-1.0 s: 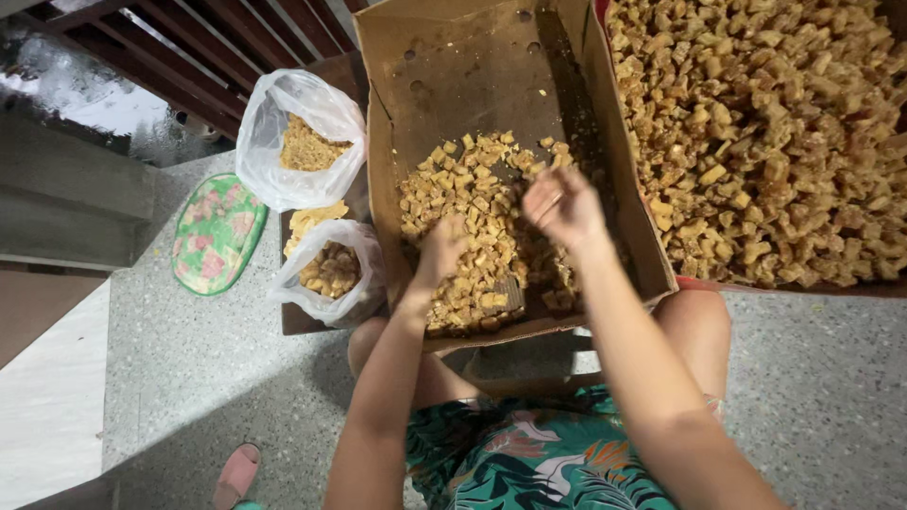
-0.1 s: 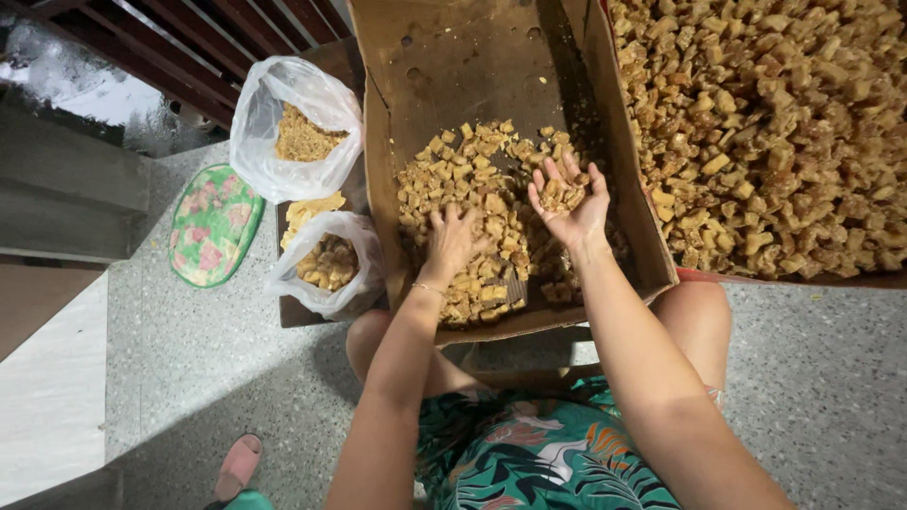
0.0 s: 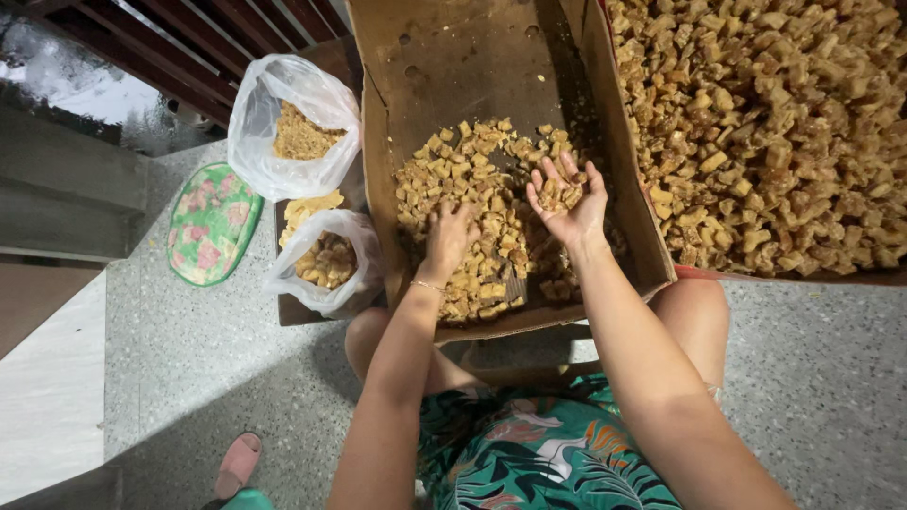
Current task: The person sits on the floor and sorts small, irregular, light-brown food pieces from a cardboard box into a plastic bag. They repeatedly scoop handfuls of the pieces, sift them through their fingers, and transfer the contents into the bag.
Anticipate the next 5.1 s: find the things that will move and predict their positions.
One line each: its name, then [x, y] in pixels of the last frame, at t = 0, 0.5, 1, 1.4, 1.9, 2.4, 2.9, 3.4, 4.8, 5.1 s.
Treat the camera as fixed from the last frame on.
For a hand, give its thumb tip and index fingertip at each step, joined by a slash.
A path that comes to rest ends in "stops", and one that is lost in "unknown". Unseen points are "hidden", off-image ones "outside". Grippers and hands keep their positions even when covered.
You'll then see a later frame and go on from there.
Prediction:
handful of light-brown food pieces: [560, 194] [541, 196] [557, 192] [551, 192] [553, 197] [560, 188] [562, 190] [559, 191] [563, 183] [664, 119]
left hand: [483, 228]/[473, 207] [519, 183]/[512, 166] [493, 271]/[505, 239] [493, 245]/[496, 228] [552, 164]/[551, 152] [545, 206]/[551, 197] [545, 194]/[548, 183] [530, 180]/[536, 163] [347, 221]/[339, 206] [309, 267]/[299, 258]
right hand: [590, 166]/[564, 153] [572, 165]/[532, 162] [587, 166]/[558, 155] [588, 168]/[556, 150] [582, 165]/[541, 156] [587, 165]/[556, 161] [581, 169]/[553, 164] [587, 167]/[558, 156] [597, 156]/[570, 149] [718, 85]/[680, 91]

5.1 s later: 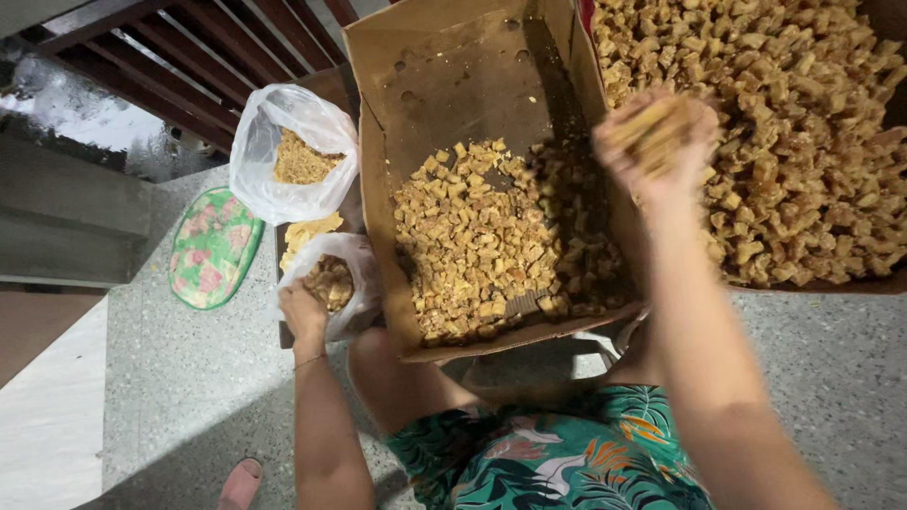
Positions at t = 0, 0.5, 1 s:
left hand: [312, 288]/[303, 280] [536, 255]/[525, 205] [521, 262]/[516, 228]
right hand: [706, 101]/[669, 108] [725, 111]/[731, 97] [586, 288]/[567, 239]

